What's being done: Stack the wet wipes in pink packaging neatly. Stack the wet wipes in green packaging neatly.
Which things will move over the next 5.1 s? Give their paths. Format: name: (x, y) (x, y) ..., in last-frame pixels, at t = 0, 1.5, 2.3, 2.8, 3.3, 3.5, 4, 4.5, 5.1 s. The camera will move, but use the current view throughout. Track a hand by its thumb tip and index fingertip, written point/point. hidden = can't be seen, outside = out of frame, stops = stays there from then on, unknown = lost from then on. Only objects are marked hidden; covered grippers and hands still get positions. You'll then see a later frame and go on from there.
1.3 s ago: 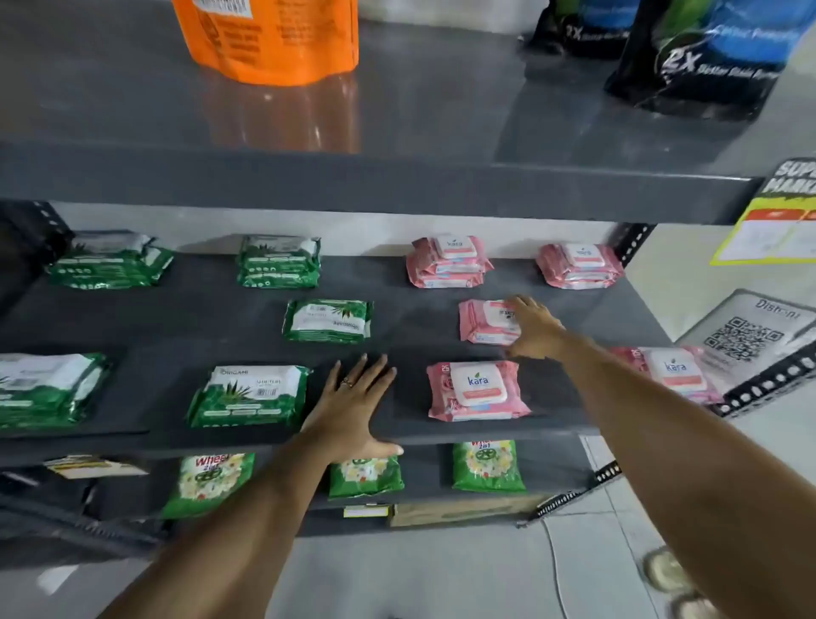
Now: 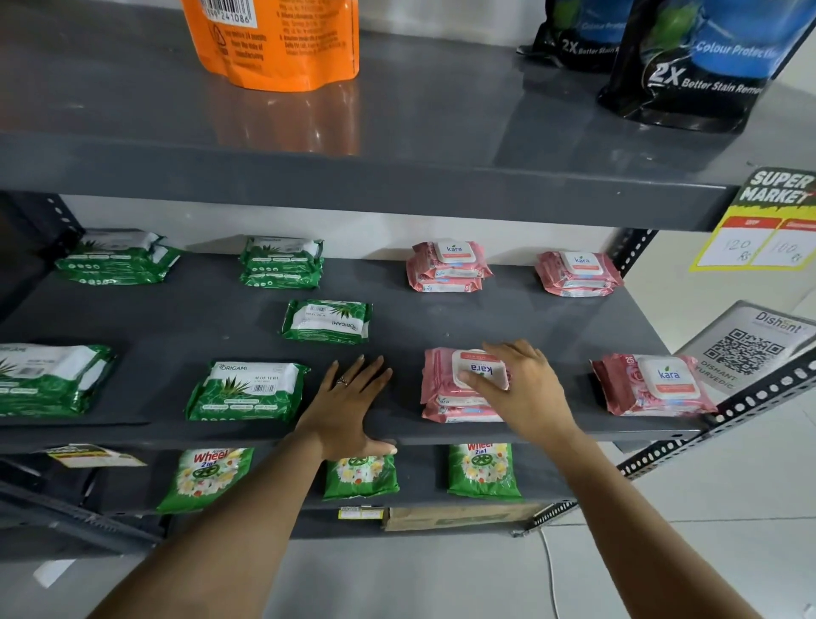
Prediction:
green aloe wet wipes pack: (326, 322) (326, 322) (326, 322) (326, 322) (326, 322) (326, 322) (326, 322) (325, 320) (245, 352)
left hand: (397, 446)/(389, 366) (396, 446)/(389, 366) (395, 448)/(388, 367) (396, 448)/(388, 367) (395, 447)/(388, 367) (396, 448)/(388, 367) (376, 435)/(370, 365) (185, 465)/(178, 364) (184, 449)/(183, 353)
right hand: (461, 373)/(482, 343) (463, 388)/(478, 341) (476, 395)/(469, 343) (473, 395)/(466, 344) (472, 397)/(466, 344) (484, 365)/(485, 325) (436, 316)/(435, 297) (319, 339)/(341, 288) (236, 386)/(261, 339)

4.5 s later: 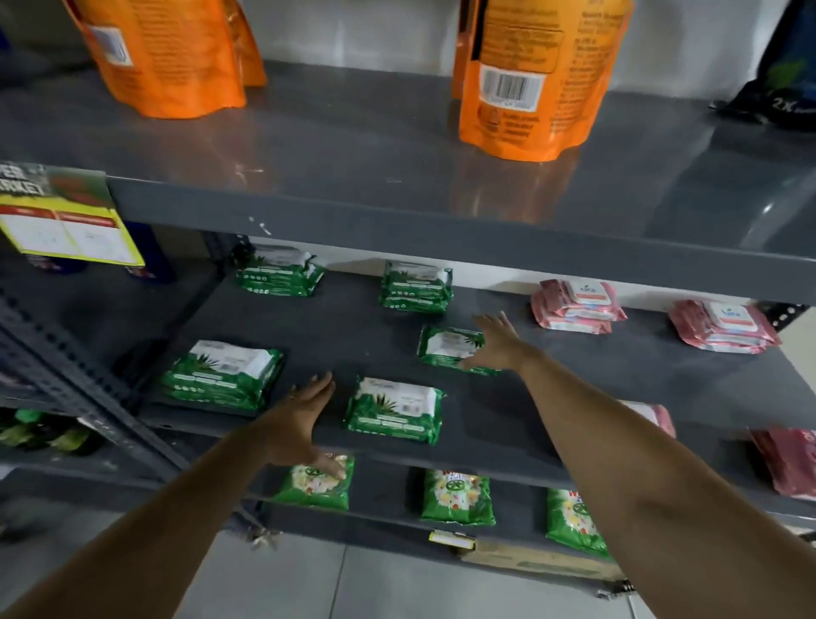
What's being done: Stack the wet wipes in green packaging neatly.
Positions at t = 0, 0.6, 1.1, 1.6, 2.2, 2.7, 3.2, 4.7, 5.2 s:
green aloe wet wipes pack: (459, 348) (401, 374) (385, 391) (377, 396) (393, 390) (389, 385) (383, 386) (385, 395) (389, 397)
left hand: (346, 472)/(333, 375) (339, 455)/(338, 365) stops
right hand: (458, 367)/(476, 318) (400, 406)/(418, 363) (368, 417)/(399, 359) (356, 391)/(385, 360) (372, 400)/(396, 377) (368, 400)/(393, 386) (380, 414)/(396, 370) (385, 418)/(392, 372) (391, 400)/(397, 371)

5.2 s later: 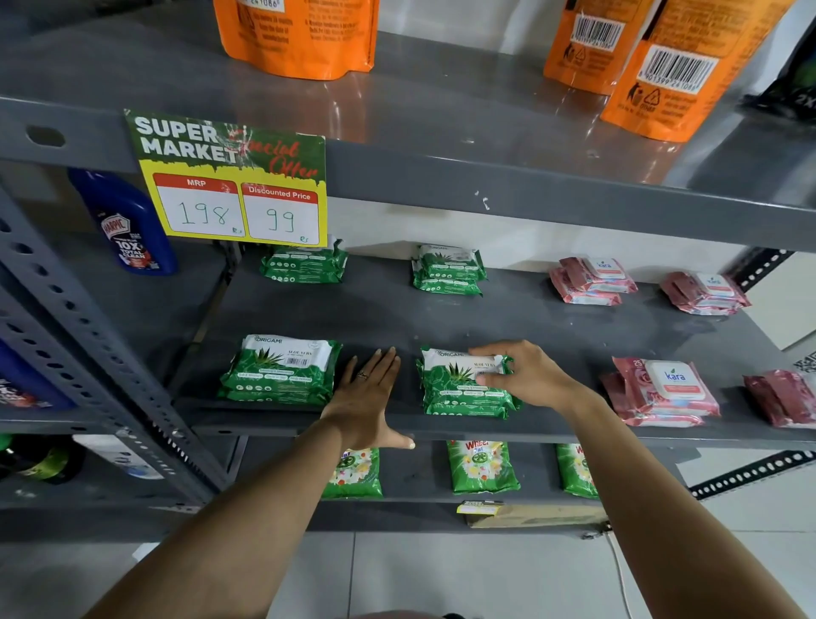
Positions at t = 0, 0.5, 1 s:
right hand: (474, 380)/(470, 351) (466, 400)/(460, 351) (468, 402)/(459, 352)

